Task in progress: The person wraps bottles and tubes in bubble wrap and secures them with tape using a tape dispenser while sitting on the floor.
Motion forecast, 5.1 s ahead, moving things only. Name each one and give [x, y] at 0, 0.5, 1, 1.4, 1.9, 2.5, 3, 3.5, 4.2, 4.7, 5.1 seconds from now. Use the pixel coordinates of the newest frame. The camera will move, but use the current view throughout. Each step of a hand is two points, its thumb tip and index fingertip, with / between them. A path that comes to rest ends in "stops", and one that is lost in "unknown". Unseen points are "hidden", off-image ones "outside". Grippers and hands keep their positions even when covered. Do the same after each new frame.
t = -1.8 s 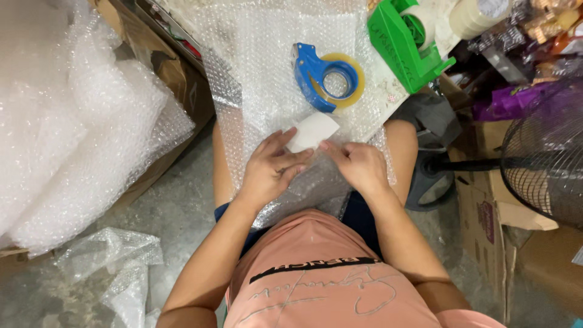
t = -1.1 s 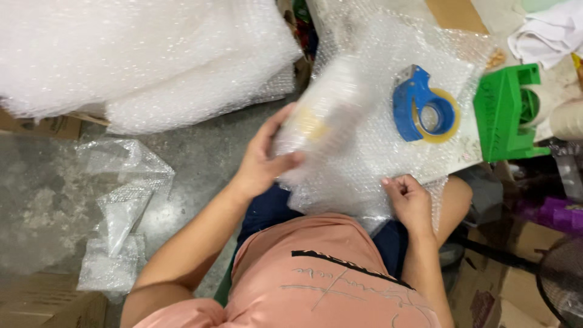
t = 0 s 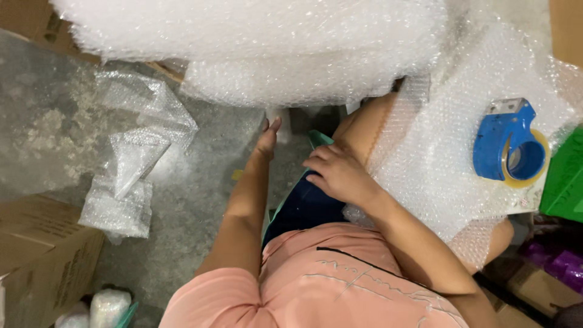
bubble-wrapped bottle package: [278, 123] [282, 138] stops
blue handheld tape dispenser: [510, 148] [516, 150] [554, 150] outside outside stops
white paper slip: hidden hidden hidden hidden hidden hidden hidden outside [548, 245] [557, 293] [545, 272]
white paper slip: hidden hidden hidden hidden hidden hidden hidden hidden hidden [498, 307] [470, 252]
bubble wrap sheet: [455, 146] [455, 146] [455, 146] [455, 146] [455, 146] [471, 156] [494, 153] stops
left hand: [278, 118]/[264, 116] [311, 126]/[298, 119] [484, 171]/[497, 136] [485, 168]/[497, 133] [435, 181]/[458, 172] [454, 186]/[470, 150] [484, 115]/[487, 106] outside [514, 198]/[562, 194] [506, 178]/[542, 167] [499, 237]/[518, 202]
right hand: [310, 179]/[308, 165] [515, 164]/[562, 155] [560, 167]/[559, 165] outside outside [439, 242]/[451, 239] [459, 155]/[494, 141] [461, 148]/[490, 137] [565, 234]/[570, 199] outside outside

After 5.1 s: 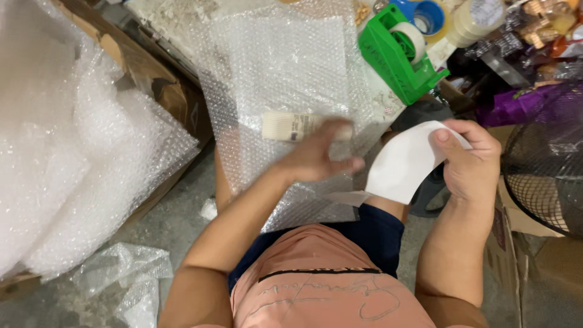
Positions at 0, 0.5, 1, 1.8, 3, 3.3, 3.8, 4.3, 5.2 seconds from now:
cream plastic bottle: [302, 127] [302, 127] [302, 127] [302, 127] [289, 141] [291, 144] [281, 144] [283, 145] [285, 139]
white paper slip: [407, 162] [421, 132] [418, 128] [427, 124] stops
white paper slip: [349, 197] [352, 194] [318, 199] [314, 114] [293, 142] [299, 143] [281, 143] [283, 142] [289, 139]
left hand: [352, 169]/[347, 130] [349, 172]/[342, 174] [313, 176]/[307, 182] [285, 113]/[270, 101] [279, 157]/[285, 124] [277, 159]/[286, 123] [278, 212]/[275, 208] [277, 175]/[273, 170] [293, 119]/[279, 90]
right hand: [439, 133]/[444, 127] [476, 103]/[470, 101] [412, 93]/[423, 94] [337, 112]/[339, 101] [305, 162]/[289, 125] [298, 160]/[293, 127] [293, 153]/[291, 124] [292, 154]/[291, 124] [302, 149]/[306, 114]

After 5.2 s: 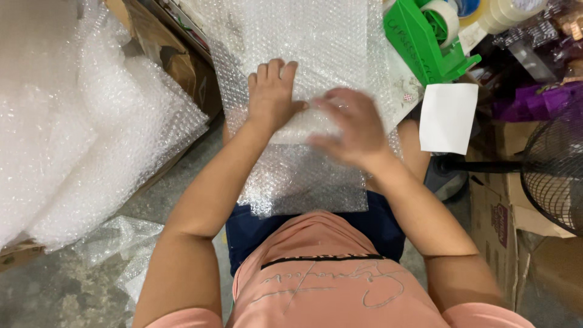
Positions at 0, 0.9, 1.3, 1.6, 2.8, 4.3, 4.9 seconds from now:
cream plastic bottle: [305, 125] [307, 101] [309, 84] [319, 73] outside [354, 97] [356, 88]
bubble wrap sheet: [305, 96] [305, 76] [305, 64] [312, 64] outside [347, 96] [350, 87]
left hand: [307, 104]/[294, 72] [302, 84]/[282, 79] [295, 64]/[294, 56] [311, 99]/[311, 53] outside [340, 123]/[349, 106] [340, 124]/[348, 105]
right hand: [316, 136]/[324, 100] [306, 96]/[320, 88] [307, 60]/[316, 63] [314, 85]/[317, 82] [313, 117]/[316, 111] [465, 55]/[469, 52] [491, 60]/[492, 63]

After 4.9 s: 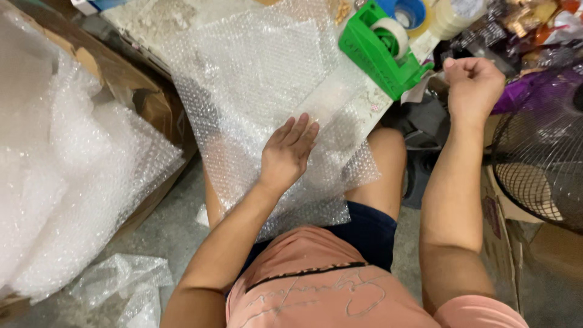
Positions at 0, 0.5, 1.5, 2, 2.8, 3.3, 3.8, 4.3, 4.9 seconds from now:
blue handheld tape dispenser: [406, 12] [406, 12] [406, 12] [406, 12] [398, 11] outside [349, 148] [341, 172] [332, 191]
cream plastic bottle: [317, 109] [309, 105] [297, 130] [290, 145] [292, 125] [290, 128] [281, 150] [264, 121] [289, 161]
bubble wrap sheet: [319, 105] [312, 101] [300, 130] [290, 145] [292, 125] [290, 128] [281, 150] [264, 121] [289, 161]
left hand: [311, 143]/[315, 125] [303, 131]/[304, 117] [302, 159]/[258, 124] [294, 173]/[278, 140] [292, 141]/[280, 106] [305, 142]/[291, 105] [305, 157]/[266, 109] [275, 131]/[264, 104] [312, 184]/[264, 108]
right hand: [447, 64]/[448, 66] [323, 127]/[343, 139] [319, 151]/[335, 118] [309, 147]/[308, 129] [420, 31]/outside outside [365, 145]/[352, 90] [334, 201]/[311, 178] [385, 168]/[382, 95]

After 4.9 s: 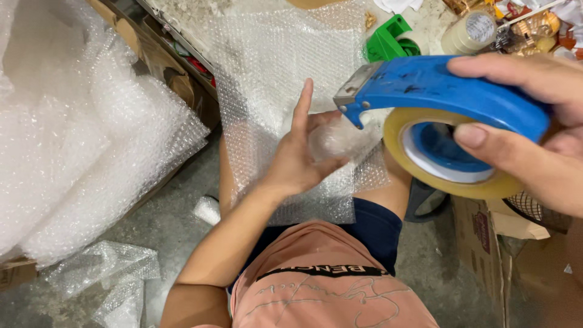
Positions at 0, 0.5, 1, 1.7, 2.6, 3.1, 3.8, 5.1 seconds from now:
blue handheld tape dispenser: [446, 123] [389, 151] [369, 80] [364, 74] [364, 74] [364, 74] [360, 93] [407, 149]
cream plastic bottle: [332, 139] [325, 115] [320, 100] [365, 105] [328, 121] [329, 126] [305, 104] [332, 119]
bubble wrap sheet: [332, 139] [325, 115] [320, 100] [365, 105] [328, 121] [329, 126] [305, 104] [332, 119]
left hand: [349, 165]/[319, 85] [334, 125]/[272, 61] [316, 114]/[313, 75] [325, 141]/[304, 97] [316, 135]/[311, 116] [336, 150]/[314, 128] [326, 113]/[308, 78] [343, 117]/[344, 95]
right hand: [456, 132]/[457, 71] [391, 187]/[386, 146] [361, 115]/[342, 94] [469, 84]/[423, 73] [355, 138]/[367, 116] [349, 132]/[356, 125] [340, 127]/[358, 94] [380, 193]/[363, 164]

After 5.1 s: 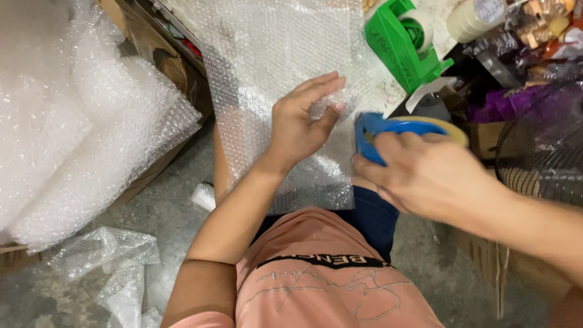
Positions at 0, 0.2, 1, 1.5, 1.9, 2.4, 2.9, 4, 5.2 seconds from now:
blue handheld tape dispenser: [405, 138] [376, 162] [432, 150] [378, 127] [373, 67] stops
cream plastic bottle: [328, 108] [321, 107] [332, 123] [298, 93] [287, 87] [267, 104] [314, 117] [316, 110] [307, 91]
white paper slip: [427, 92] [427, 92] [427, 92] [427, 92] [427, 92] [427, 92] [427, 92] [341, 149] [302, 95]
bubble wrap sheet: [328, 108] [321, 107] [332, 123] [298, 93] [287, 87] [267, 104] [314, 117] [316, 108] [310, 89]
left hand: [340, 105]/[340, 82] [322, 110]/[339, 91] [346, 135]/[298, 58] [288, 100]/[235, 46] [272, 99]/[270, 65] [223, 99]/[232, 67] [269, 105]/[252, 102] [319, 108]/[314, 115] [294, 114]/[290, 72]
right hand: [378, 184]/[361, 154] [368, 188]/[357, 159] [428, 170]/[426, 122] [374, 158]/[357, 133] [349, 96]/[342, 74] [316, 101]/[305, 91] [382, 96]/[375, 87] [338, 134]/[343, 97] [325, 105]/[325, 72]

